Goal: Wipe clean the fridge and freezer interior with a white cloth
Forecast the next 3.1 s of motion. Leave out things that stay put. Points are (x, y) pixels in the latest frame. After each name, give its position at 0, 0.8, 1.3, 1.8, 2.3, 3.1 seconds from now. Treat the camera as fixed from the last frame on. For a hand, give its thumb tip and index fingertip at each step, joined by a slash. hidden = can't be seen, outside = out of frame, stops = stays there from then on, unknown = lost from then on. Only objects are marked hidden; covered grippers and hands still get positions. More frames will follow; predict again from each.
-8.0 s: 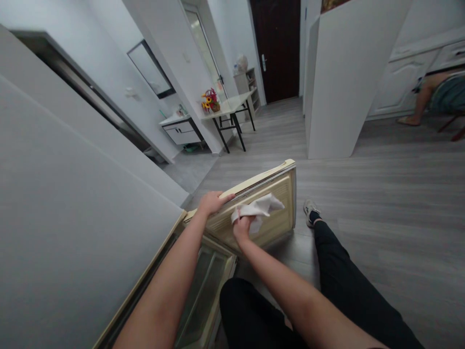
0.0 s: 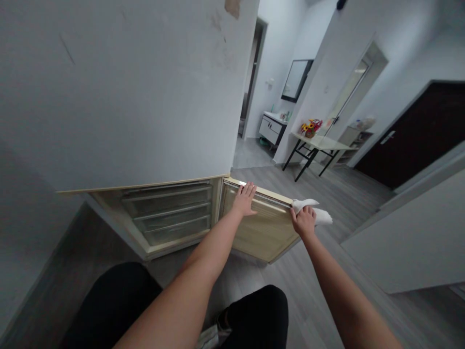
white cloth: (312, 211) (313, 233) (305, 253) (225, 284) (173, 271) (162, 283)
small freezer door with cream lining: (262, 223) (257, 233) (251, 242) (218, 238) (187, 236) (136, 290)
left hand: (258, 212)/(256, 186) (252, 222)/(253, 190) (244, 240)/(241, 209) unknown
right hand: (291, 208)/(298, 208) (288, 224)/(299, 222) (278, 243)/(285, 240) (193, 304)/(202, 277) (113, 310)/(127, 287) (173, 266)/(177, 263)

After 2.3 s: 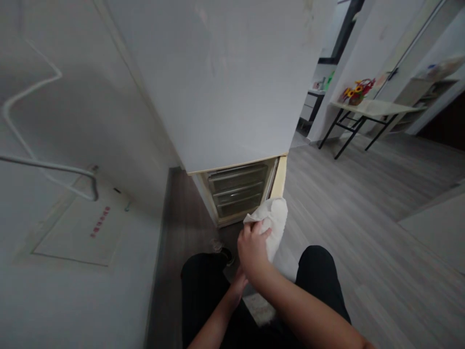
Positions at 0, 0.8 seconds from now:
white cloth: (270, 221) (263, 229)
small freezer door with cream lining: (275, 199) (247, 233)
right hand: (245, 239)/(243, 230) (271, 218)/(268, 218)

